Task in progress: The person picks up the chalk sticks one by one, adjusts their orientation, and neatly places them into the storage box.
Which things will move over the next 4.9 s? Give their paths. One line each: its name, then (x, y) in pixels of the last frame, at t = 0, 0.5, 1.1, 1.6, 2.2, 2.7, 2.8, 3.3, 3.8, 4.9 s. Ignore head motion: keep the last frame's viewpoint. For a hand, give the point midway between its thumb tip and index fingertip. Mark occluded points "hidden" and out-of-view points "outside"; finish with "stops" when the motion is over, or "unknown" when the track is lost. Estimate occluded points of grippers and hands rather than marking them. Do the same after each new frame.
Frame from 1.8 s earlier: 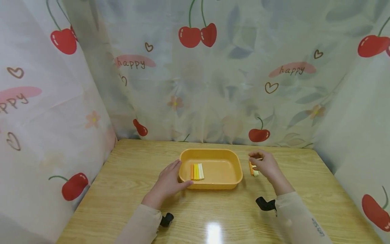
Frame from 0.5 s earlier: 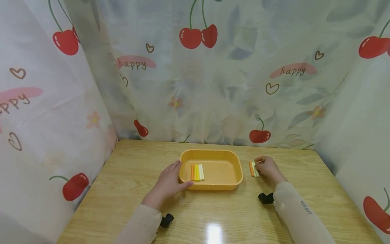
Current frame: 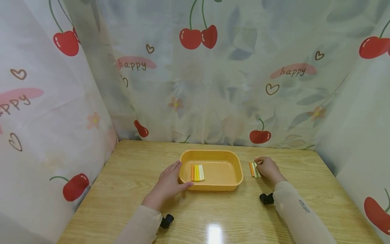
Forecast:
pale yellow chalk stick: (257, 169) (260, 171) (262, 169) (263, 166) (258, 160) (248, 156) (246, 155) (235, 153) (225, 156) (209, 168)
right hand: (255, 163) (256, 166) (258, 161) (257, 157) (253, 151) (244, 148) (242, 147) (233, 147) (223, 148) (208, 162)

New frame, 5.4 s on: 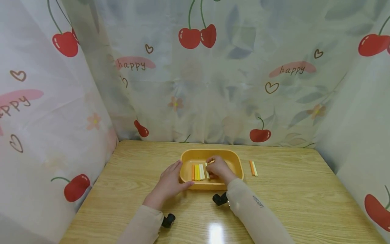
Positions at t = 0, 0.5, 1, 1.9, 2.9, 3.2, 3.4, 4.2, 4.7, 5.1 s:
right hand: (206, 165) (206, 165) (206, 166) (210, 158) (226, 154) (234, 152) (239, 152) (249, 154) (252, 157) (252, 160)

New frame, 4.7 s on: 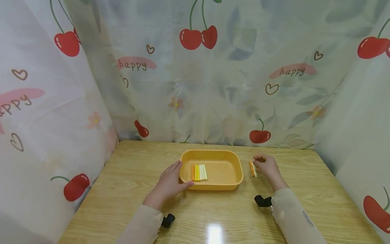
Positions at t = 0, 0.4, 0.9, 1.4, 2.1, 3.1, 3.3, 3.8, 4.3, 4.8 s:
pale yellow chalk stick: (255, 169) (255, 169) (255, 170) (255, 170) (259, 172) (257, 164) (255, 161) (245, 155) (233, 155) (221, 156)
right hand: (252, 158) (252, 161) (251, 163) (252, 164) (255, 166) (253, 156) (251, 153) (241, 148) (229, 147) (219, 149)

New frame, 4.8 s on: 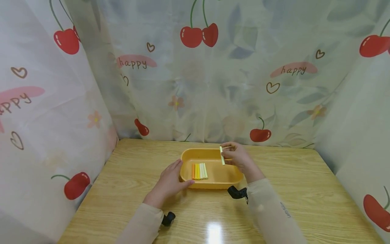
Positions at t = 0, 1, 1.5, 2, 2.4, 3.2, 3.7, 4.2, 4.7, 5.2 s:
pale yellow chalk stick: (222, 155) (210, 169) stops
right hand: (220, 148) (208, 162) (208, 164) (208, 165) (209, 163) (213, 159) (219, 156) (228, 156) (240, 155) (249, 158)

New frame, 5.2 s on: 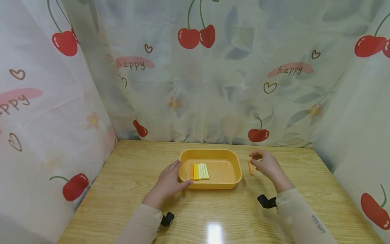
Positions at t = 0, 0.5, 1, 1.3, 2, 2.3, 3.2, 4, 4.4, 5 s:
orange chalk stick: (250, 167) (250, 167) (250, 167) (250, 166) (250, 167) (250, 168) (254, 163) (249, 155) (241, 154) (224, 159)
right hand: (247, 157) (248, 158) (248, 160) (247, 161) (247, 162) (247, 161) (250, 157) (243, 148) (236, 147) (221, 152)

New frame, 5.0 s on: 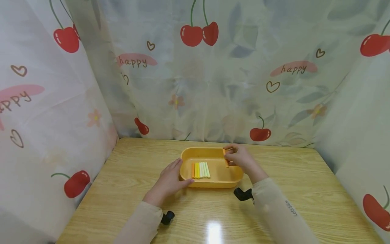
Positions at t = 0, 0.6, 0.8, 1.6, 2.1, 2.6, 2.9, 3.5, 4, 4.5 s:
orange chalk stick: (226, 158) (215, 165) (213, 166) (211, 170) stops
right hand: (223, 151) (212, 158) (212, 160) (210, 163) (211, 163) (214, 160) (216, 159) (224, 159) (232, 162) unknown

